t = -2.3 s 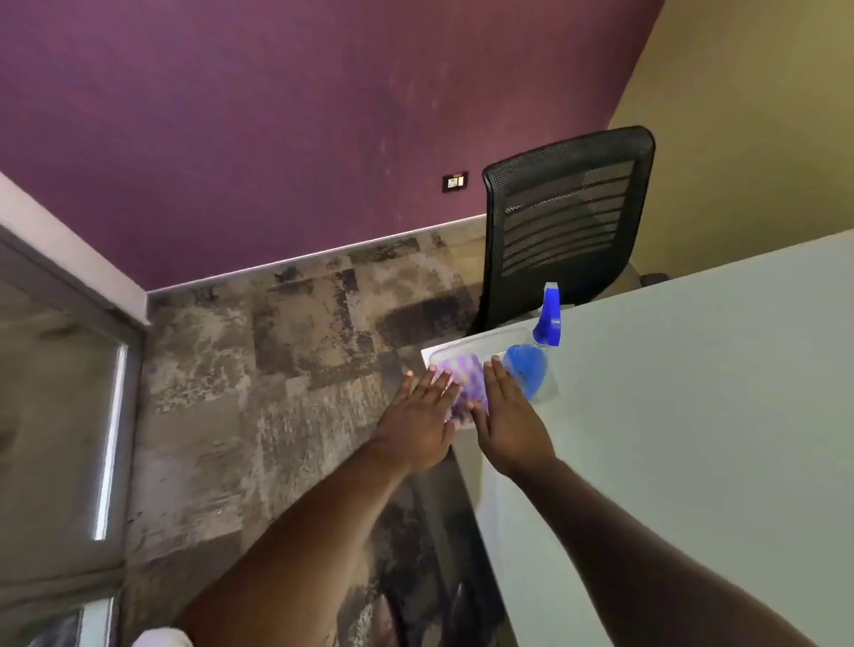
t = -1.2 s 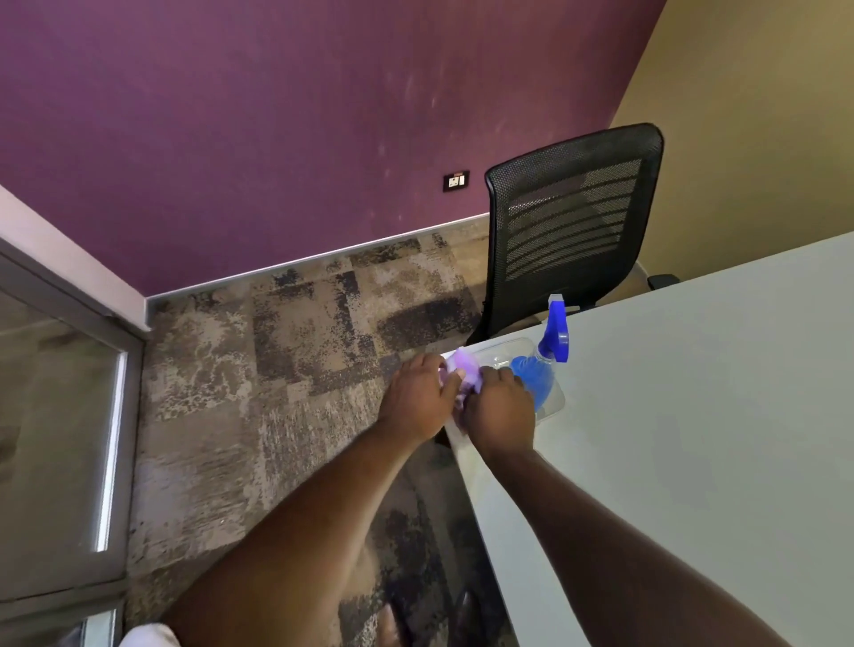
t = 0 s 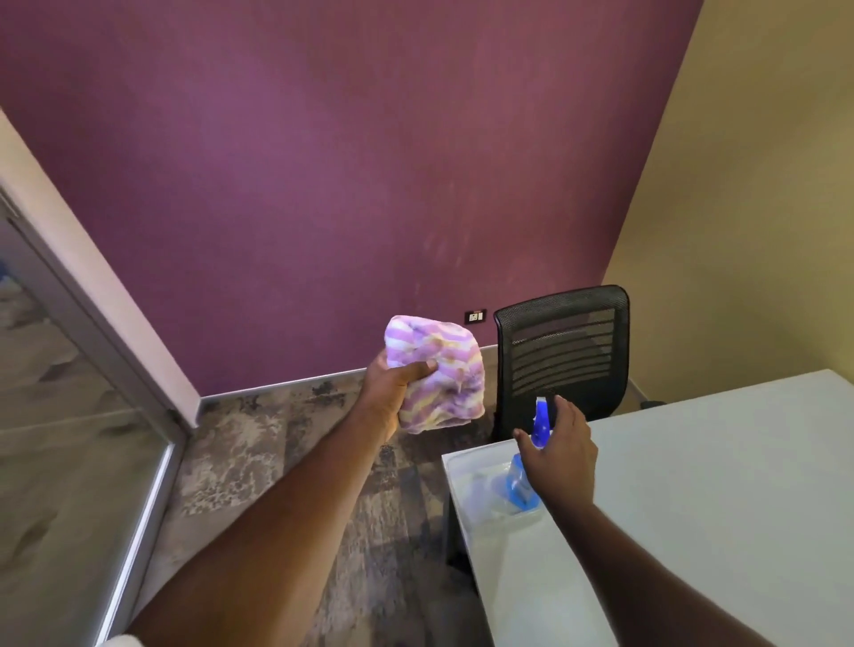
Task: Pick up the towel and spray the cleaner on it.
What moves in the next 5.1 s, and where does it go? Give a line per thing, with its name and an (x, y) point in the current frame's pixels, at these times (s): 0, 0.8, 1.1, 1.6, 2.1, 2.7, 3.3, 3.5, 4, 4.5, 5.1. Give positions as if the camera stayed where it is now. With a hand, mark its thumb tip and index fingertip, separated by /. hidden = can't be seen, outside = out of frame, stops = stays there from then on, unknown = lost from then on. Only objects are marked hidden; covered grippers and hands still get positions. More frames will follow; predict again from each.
purple and white striped towel: (438, 374) (434, 382) (422, 353) (396, 226) (330, 71) (300, 41) (301, 49) (307, 44) (318, 61) (335, 86) (340, 67)
blue cleaner spray bottle: (527, 470) (525, 469) (528, 453) (485, 365) (404, 302) (381, 257) (342, 267) (362, 320) (374, 352) (397, 306) (469, 354)
left hand: (437, 366)/(423, 350) (422, 359)/(420, 363) (410, 329)/(410, 330) (363, 182)/(377, 192) outside/(316, 21) outside outside outside outside/(296, 5) (286, 0)/(317, 26) outside/(318, 8)
right hand: (516, 434)/(556, 406) (523, 432)/(539, 426) (518, 425)/(538, 411) (473, 317)/(489, 310) (372, 104)/(400, 135) (320, 20)/(360, 60) (282, 62)/(327, 107) (291, 142)/(329, 175) (311, 208)/(347, 237) (347, 140)/(387, 185) (419, 216)/(457, 249)

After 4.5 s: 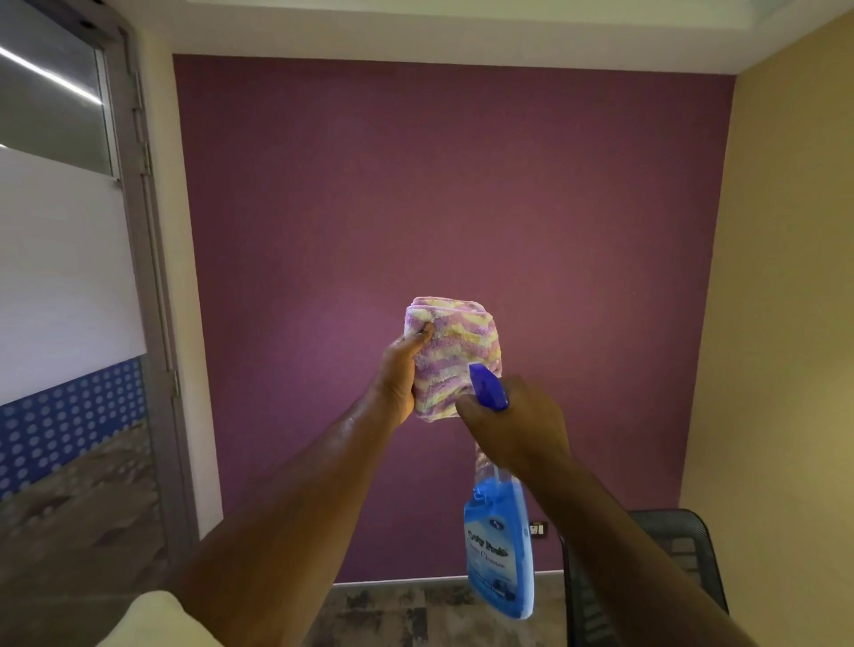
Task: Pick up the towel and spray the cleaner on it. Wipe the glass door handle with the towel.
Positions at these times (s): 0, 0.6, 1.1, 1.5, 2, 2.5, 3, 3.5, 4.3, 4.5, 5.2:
purple and white striped towel: (451, 356) (457, 348) (474, 365) (481, 371) (490, 374) (497, 413) (509, 496) (497, 554) (484, 531) (486, 513) (342, 421)
blue cleaner spray bottle: (498, 508) (546, 555) (557, 520) (559, 509) (548, 536) (570, 611) outside outside outside outside hidden
left hand: (435, 323)/(445, 327) (436, 315)/(448, 321) (458, 330)/(469, 336) (467, 339)/(475, 345) (473, 343)/(483, 350) (481, 387)/(488, 391) (495, 471)/(498, 477) (482, 527)/(483, 536) (472, 501)/(473, 508) (473, 483)/(475, 489) (324, 427)/(320, 417)
right hand: (468, 400)/(489, 426) (504, 443)/(530, 469) (524, 405)/(549, 429) (530, 400)/(553, 424) (503, 428)/(530, 454) (548, 515)/(570, 539) (615, 634)/(634, 644) outside outside (573, 584)/(602, 570) (339, 425)/(343, 417)

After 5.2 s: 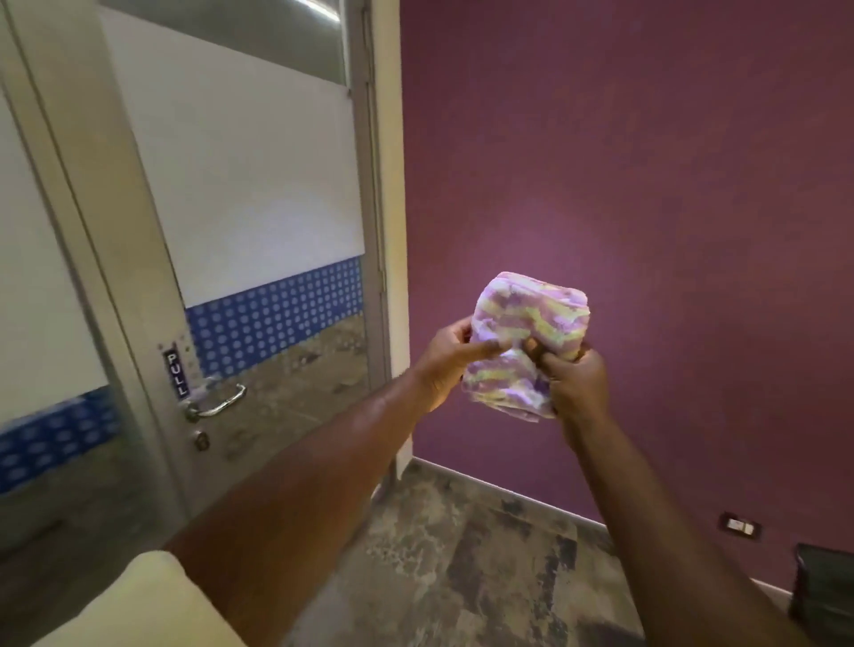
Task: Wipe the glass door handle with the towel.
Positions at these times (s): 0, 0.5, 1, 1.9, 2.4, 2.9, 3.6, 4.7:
purple and white striped towel: (526, 341) (364, 305) (302, 295) (257, 350) (206, 318) (180, 346) (184, 360) (195, 360)
left hand: (506, 344)/(502, 332) (340, 314)/(337, 301) (294, 306)/(286, 293) (164, 311)/(154, 280) (159, 286)/(158, 258) stops
right hand: (522, 345)/(526, 337) (351, 310)/(366, 293) (305, 272)/(308, 268) (258, 346)/(260, 342) (205, 337)/(205, 326) (162, 371)/(157, 350) (165, 382)/(160, 367) (170, 388)/(176, 365)

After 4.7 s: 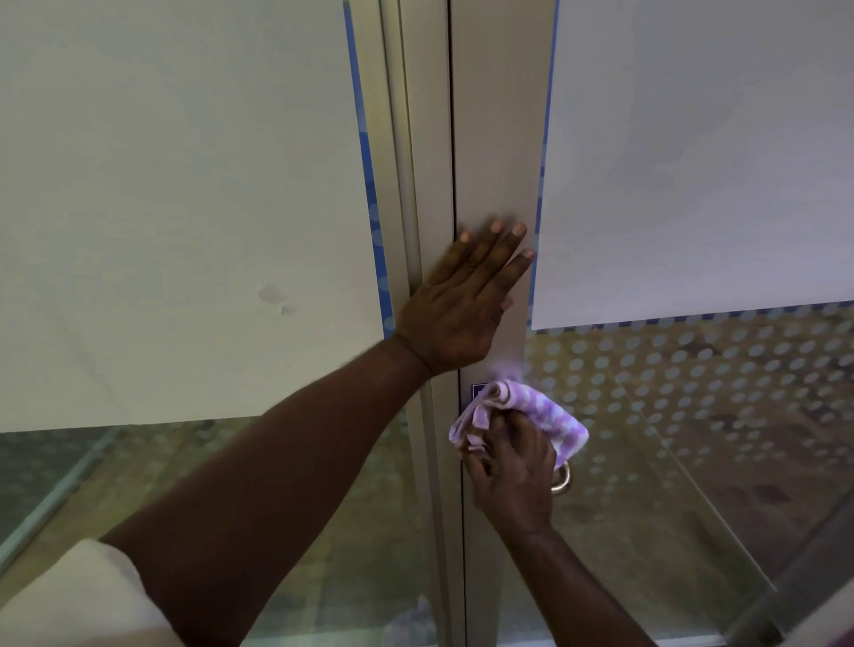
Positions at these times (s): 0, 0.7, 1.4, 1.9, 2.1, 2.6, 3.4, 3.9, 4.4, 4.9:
purple and white striped towel: (520, 414) (513, 407) (510, 455) (514, 459) (509, 461) (513, 474) (576, 471) (551, 504) (490, 514) (502, 555)
right hand: (470, 442)/(493, 407) (487, 447)/(477, 408) (482, 502)/(469, 476) (496, 519)/(485, 496) (497, 542)/(479, 489) (506, 539)/(485, 508) (569, 518)/(549, 465) (552, 521)/(562, 490) (498, 533)/(500, 502) (522, 576)/(512, 537)

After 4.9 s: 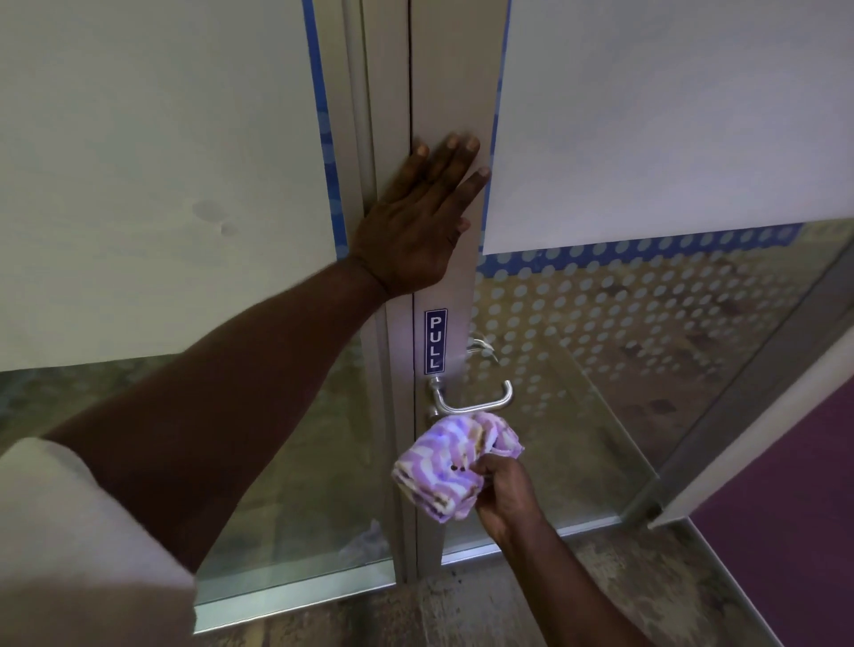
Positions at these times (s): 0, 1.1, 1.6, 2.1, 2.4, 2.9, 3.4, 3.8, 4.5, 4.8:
purple and white striped towel: (454, 462) (540, 379) (534, 389) (523, 417) (529, 416) (543, 388) (537, 378) (505, 382) (423, 355) (427, 385)
left hand: (455, 210)/(468, 161) (529, 394)/(510, 347) (529, 395)/(513, 311) (524, 415)/(548, 321) (524, 423)/(536, 334) (526, 375)/(501, 338) (495, 334)/(478, 311) (469, 239)/(480, 184) (451, 221)/(464, 167) (451, 221)/(461, 168)
right hand: (472, 476)/(462, 446) (551, 404)/(553, 365) (574, 397)/(636, 319) (518, 455)/(538, 363) (544, 448)/(546, 387) (576, 425)/(550, 368) (541, 383)/(542, 359) (495, 400)/(513, 373) (432, 389)/(425, 362) (432, 417)/(420, 389)

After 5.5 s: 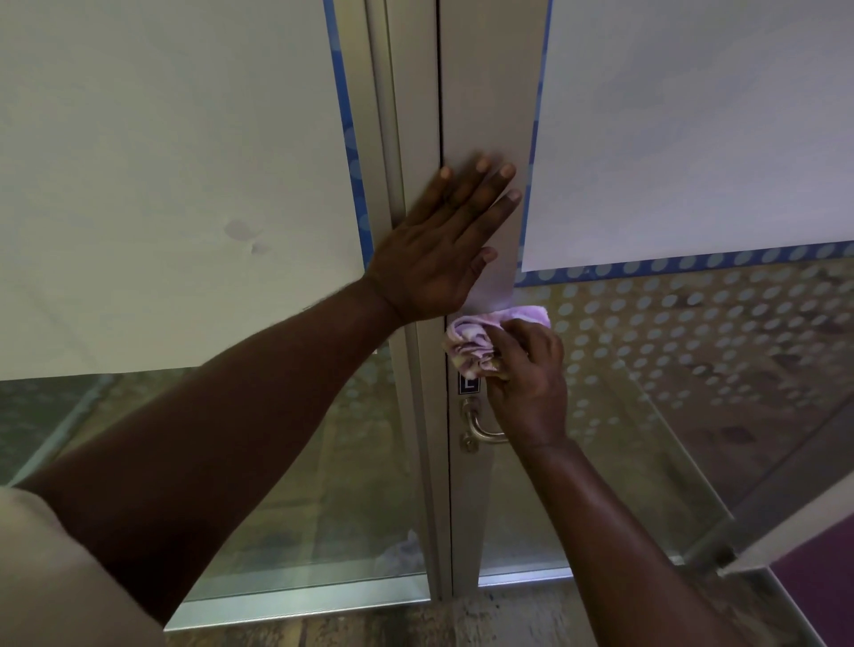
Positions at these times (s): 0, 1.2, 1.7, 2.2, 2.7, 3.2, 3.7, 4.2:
purple and white striped towel: (491, 337) (541, 419) (574, 435) (542, 458) (494, 455) (479, 451) (519, 468) (575, 441)
right hand: (489, 366)/(493, 329) (555, 460)/(539, 411) (559, 451)/(573, 426) (530, 475)/(553, 452) (488, 474)/(509, 472) (475, 465)/(491, 458) (522, 479)/(519, 449) (577, 458)/(594, 465)

